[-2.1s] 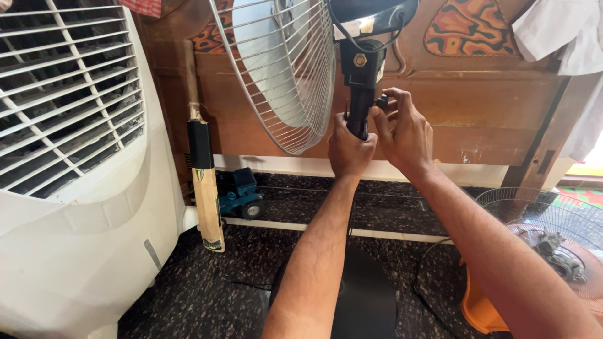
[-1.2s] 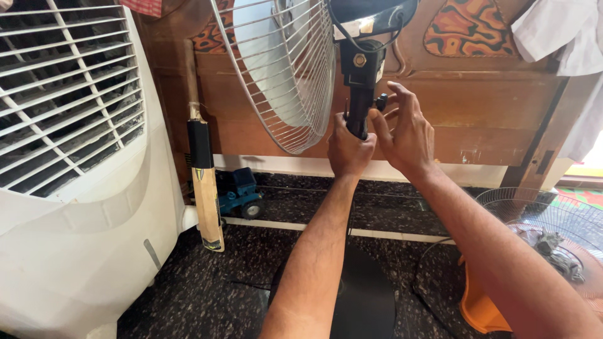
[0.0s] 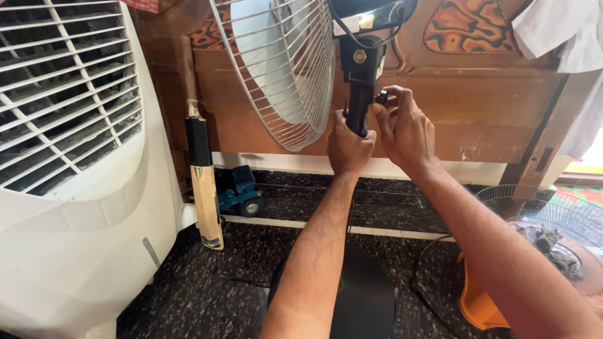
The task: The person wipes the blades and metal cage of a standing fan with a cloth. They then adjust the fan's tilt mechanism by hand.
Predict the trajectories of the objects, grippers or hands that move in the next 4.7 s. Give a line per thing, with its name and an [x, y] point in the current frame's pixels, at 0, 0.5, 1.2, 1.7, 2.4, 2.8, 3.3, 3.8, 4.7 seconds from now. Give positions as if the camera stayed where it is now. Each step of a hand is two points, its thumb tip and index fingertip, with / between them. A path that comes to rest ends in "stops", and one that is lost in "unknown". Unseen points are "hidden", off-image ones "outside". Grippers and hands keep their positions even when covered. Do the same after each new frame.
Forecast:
right hand: [376, 106]/[389, 90] [379, 107]/[387, 88] [377, 106]/[386, 87] [377, 97]/[388, 92] [383, 88]/[382, 108] [372, 108]/[391, 93] [374, 107]/[389, 94] [377, 98]/[389, 100] [374, 98]/[385, 100]

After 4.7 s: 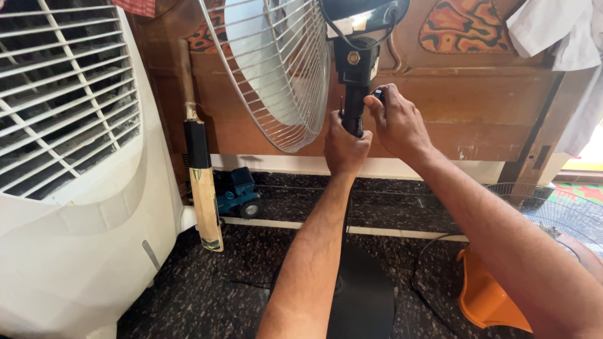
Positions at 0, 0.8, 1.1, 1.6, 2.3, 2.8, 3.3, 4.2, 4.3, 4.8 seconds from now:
left hand: [365, 131]/[347, 117] [366, 132]/[346, 116] [365, 131]/[346, 117] [366, 132]/[347, 116] [366, 129]/[347, 118] [371, 145]/[340, 130] [360, 158]/[340, 131] [369, 157]/[353, 144] [372, 157]/[357, 144] [372, 157]/[355, 135]
right hand: [368, 98]/[379, 99] [367, 104]/[382, 99] [372, 98]/[378, 96] [367, 103]/[377, 95] [354, 120]/[370, 101] [338, 115]/[342, 112] [332, 111]/[341, 109] [340, 111]/[347, 117] stops

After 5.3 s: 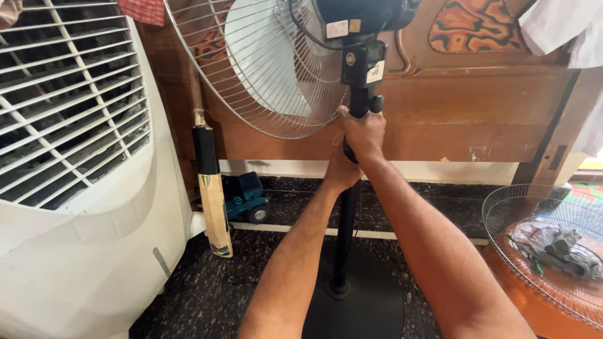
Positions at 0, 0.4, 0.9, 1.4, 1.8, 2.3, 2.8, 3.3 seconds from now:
left hand: [374, 158]/[364, 135] [376, 161]/[368, 141] [378, 166]/[370, 144] [378, 158]/[348, 136] [369, 153]/[346, 138] [362, 156]/[348, 142] [361, 156]/[352, 143] [374, 164]/[353, 130]
right hand: [341, 108]/[354, 113] [344, 108]/[358, 116] [344, 109]/[358, 116] [338, 115]/[348, 111] [341, 105]/[346, 106] [330, 100]/[339, 104] [330, 102]/[338, 103] [336, 107]/[347, 108]

